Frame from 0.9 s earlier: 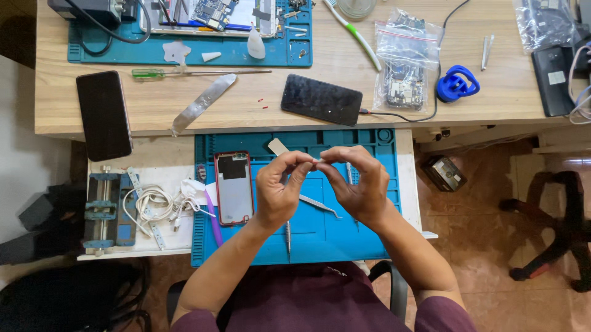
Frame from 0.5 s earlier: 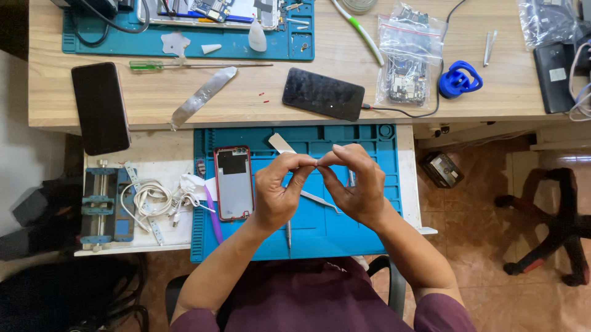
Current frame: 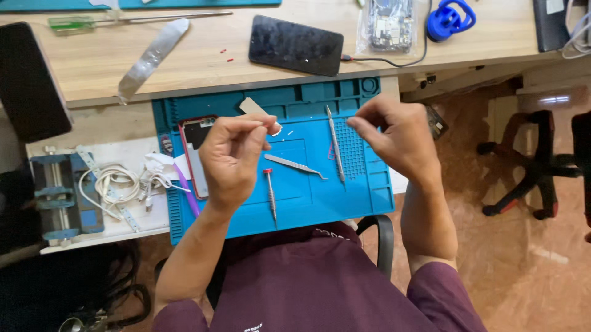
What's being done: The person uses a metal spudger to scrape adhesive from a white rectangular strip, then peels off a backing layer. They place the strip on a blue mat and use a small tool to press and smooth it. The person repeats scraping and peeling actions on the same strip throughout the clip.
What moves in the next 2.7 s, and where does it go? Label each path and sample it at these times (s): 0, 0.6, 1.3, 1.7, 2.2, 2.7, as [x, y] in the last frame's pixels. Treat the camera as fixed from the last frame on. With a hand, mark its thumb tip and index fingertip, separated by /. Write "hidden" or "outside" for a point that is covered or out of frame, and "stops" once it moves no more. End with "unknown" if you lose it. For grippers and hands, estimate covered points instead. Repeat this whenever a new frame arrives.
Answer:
metal spudger: [335, 143] [335, 143] [291, 130] [197, 41] [189, 75] [190, 72]
tiny adhesive strip piece: [275, 123] [260, 170] [213, 167] [147, 146] [108, 82] [114, 81]
left hand: [263, 129]/[264, 126] [255, 178]/[247, 170] [205, 173]/[203, 166] [135, 152]/[134, 146] [106, 90]/[108, 88] [112, 86]/[114, 83]
right hand: [352, 119]/[356, 117] [341, 161]/[346, 134] [263, 133]/[255, 113] [145, 55]/[142, 50] [149, 76]/[148, 69] [150, 75]/[148, 69]

